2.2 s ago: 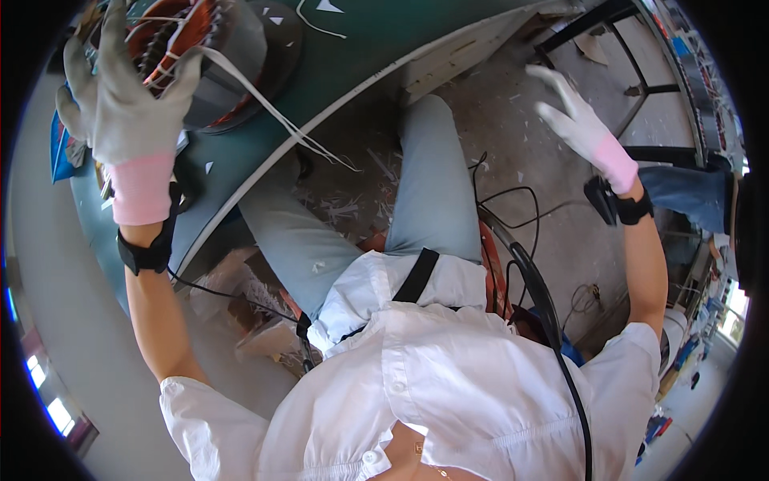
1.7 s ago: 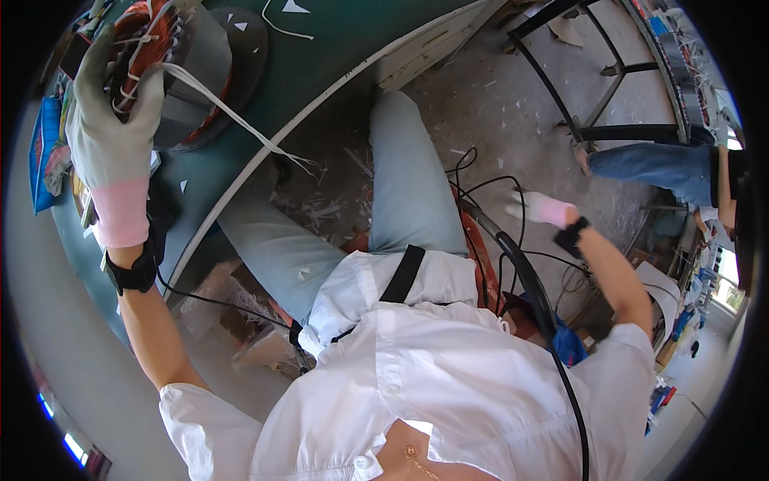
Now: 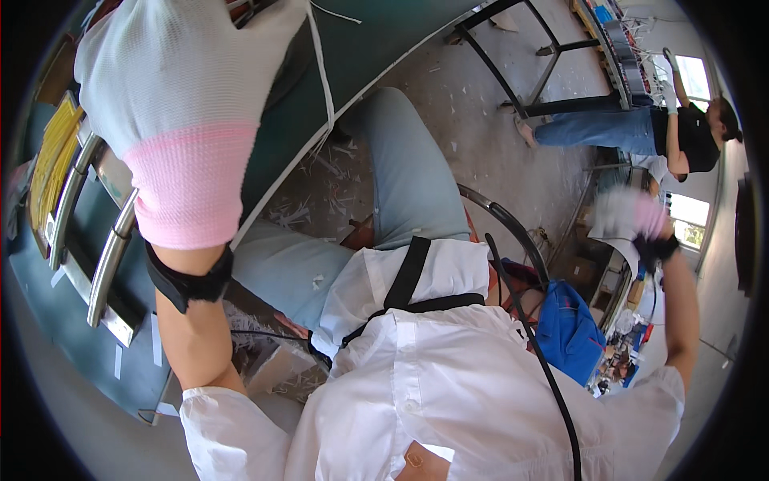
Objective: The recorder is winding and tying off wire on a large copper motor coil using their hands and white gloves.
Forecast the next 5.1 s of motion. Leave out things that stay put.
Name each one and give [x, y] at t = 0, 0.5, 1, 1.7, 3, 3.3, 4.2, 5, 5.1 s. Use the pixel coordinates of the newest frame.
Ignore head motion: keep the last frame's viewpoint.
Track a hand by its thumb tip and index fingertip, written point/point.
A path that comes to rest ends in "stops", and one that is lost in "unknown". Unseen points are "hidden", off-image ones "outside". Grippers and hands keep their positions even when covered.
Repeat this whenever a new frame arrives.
copper-wound motor stator: [258, 24] [171, 54] [163, 5] [146, 31] [160, 11] [144, 35] [195, 1] [160, 23] [160, 24]
white binding string: [324, 84] [324, 84] [324, 84] [250, 111] [332, 101] [299, 102] [397, 42] [294, 56] [281, 82]
right hand: [592, 217]/[576, 212] [579, 256]/[551, 258] unknown

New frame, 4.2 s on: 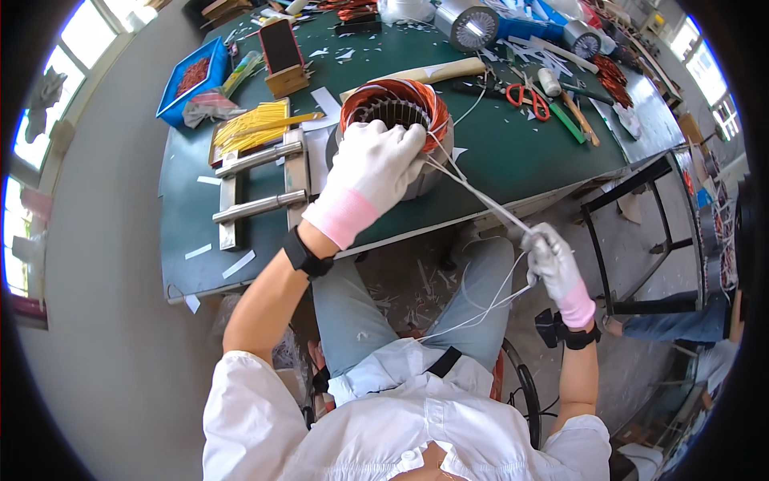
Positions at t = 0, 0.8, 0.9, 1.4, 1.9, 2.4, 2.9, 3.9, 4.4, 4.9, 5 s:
copper-wound motor stator: [396, 130] [378, 130] [378, 130] [378, 128] [375, 127] [370, 121] [368, 127] [382, 123] [371, 127] stops
white binding string: [487, 202] [434, 186] [421, 197] [440, 190] [420, 230] [412, 140] [440, 208] [427, 201] [454, 231] [468, 228] [434, 252]
left hand: [409, 162]/[414, 139] [381, 148]/[388, 130] [380, 149]/[389, 131] [376, 150]/[384, 130] [361, 152]/[376, 127] [383, 152]/[381, 141] [385, 159]/[381, 145] [396, 150]/[388, 94] [388, 155]/[396, 129] [383, 161]/[393, 143] [384, 160]/[394, 144]
right hand: [534, 240]/[522, 250] [482, 198]/[476, 199] [461, 205]/[458, 209] [472, 228]/[469, 232] [564, 278]/[562, 272] [414, 140]/[401, 151] [489, 141]/[481, 131] [431, 152]/[419, 117] [579, 317]/[578, 314] [544, 313]/[549, 315] [506, 239]/[512, 230]

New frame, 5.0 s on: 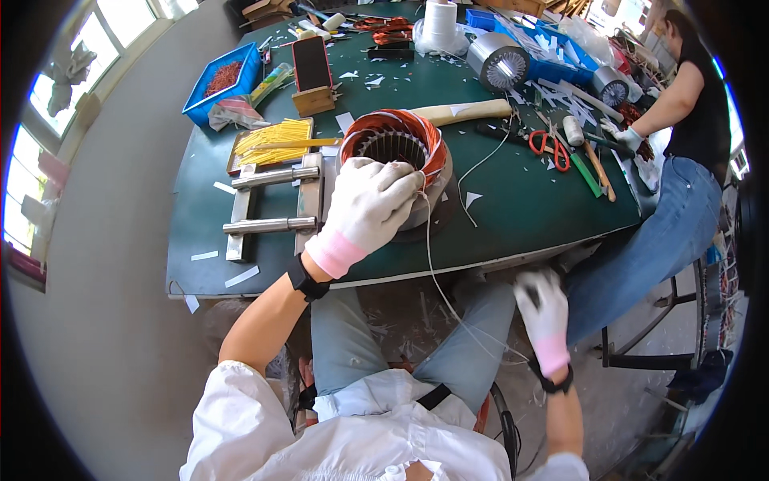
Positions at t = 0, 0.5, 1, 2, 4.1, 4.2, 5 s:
white binding string: [442, 292] [426, 274] [472, 217] [443, 253] [436, 218] [435, 230] [424, 237]
left hand: [405, 196]/[417, 182] [411, 191]/[412, 163] [415, 190]/[410, 178] [421, 185]/[388, 142] [415, 196]/[427, 181] [412, 197]/[424, 182] [281, 450]/[289, 449]
right hand: [516, 288]/[524, 280] [437, 172]/[409, 175] [521, 191]/[524, 182] [417, 144]/[421, 135] [447, 219]/[442, 220] [445, 225]/[437, 222] [446, 217]/[428, 228]

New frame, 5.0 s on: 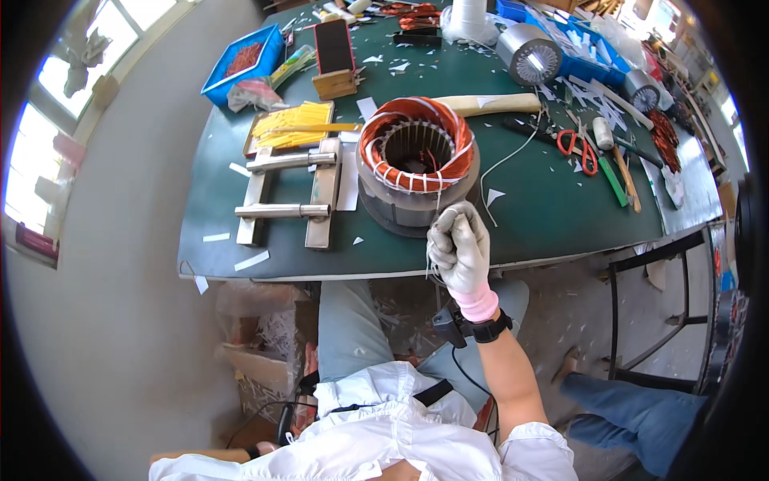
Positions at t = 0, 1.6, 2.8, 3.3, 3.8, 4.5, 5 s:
white binding string: [434, 234] [462, 274] [442, 228] [439, 269] [491, 237] [445, 226] [460, 228]
left hand: [277, 433]/[285, 432] [282, 382]/[289, 378] [273, 399]/[278, 398] [441, 168]/[428, 170] [425, 187]/[418, 172] [427, 192]/[425, 157] [427, 186]/[426, 139]
right hand: [458, 216]/[439, 225] [443, 203]/[424, 213] [460, 218]/[439, 227] [479, 182]/[468, 192] [539, 178]/[538, 170] [454, 229]/[462, 199] [500, 276]/[495, 253]

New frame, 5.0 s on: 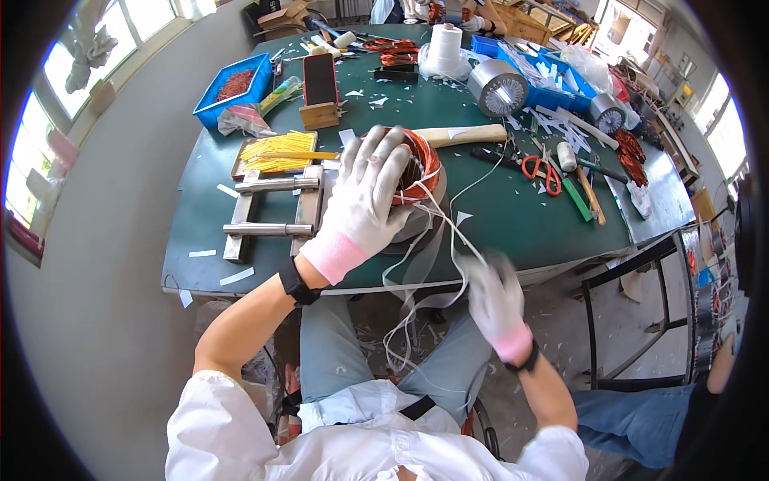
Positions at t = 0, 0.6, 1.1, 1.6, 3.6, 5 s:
white binding string: [439, 247] [454, 258] [421, 265] [399, 313] [439, 294] [425, 210]
left hand: [409, 206]/[409, 162] [404, 208]/[408, 192] [409, 202]/[411, 191] [404, 212]/[406, 196] [409, 203]/[404, 192] [405, 207]/[409, 182]
right hand: [477, 290]/[472, 268] [515, 282]/[511, 270] [440, 260]/[459, 242] [442, 224]/[422, 237] [536, 341]/[536, 336] [441, 230]/[440, 197]

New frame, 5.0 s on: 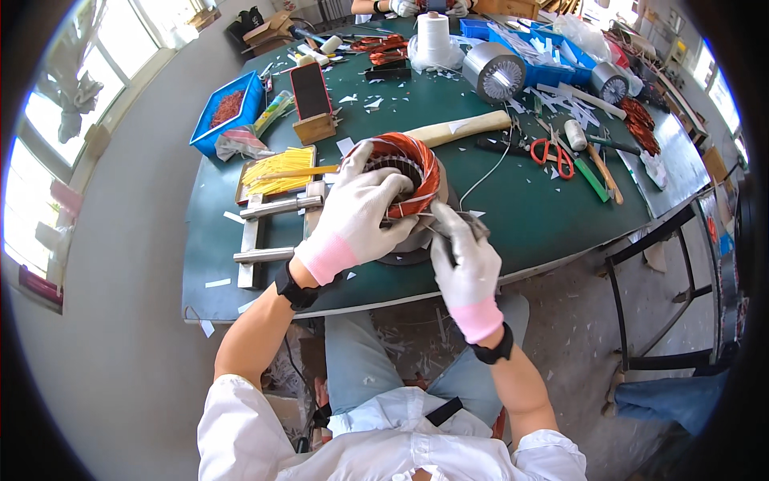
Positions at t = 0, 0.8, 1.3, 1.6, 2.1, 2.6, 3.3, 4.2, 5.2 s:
white binding string: [424, 219] [421, 279] [475, 296] [409, 286] [444, 255] [432, 273] [412, 204] [488, 303] [424, 231]
left hand: [403, 218]/[404, 191] [405, 214]/[396, 172] [405, 221]/[405, 193] [402, 215]/[402, 183] [401, 226]/[405, 197] [402, 217]/[403, 191] [409, 218]/[406, 195] [402, 221]/[414, 204] [399, 222]/[409, 211]
right hand: [444, 235]/[437, 204] [455, 256]/[445, 233] [554, 362]/[558, 356] [438, 242]/[432, 240] [455, 203]/[442, 216] [471, 243]/[463, 218] [422, 225]/[417, 189] [568, 423]/[568, 419] [419, 251]/[414, 249]

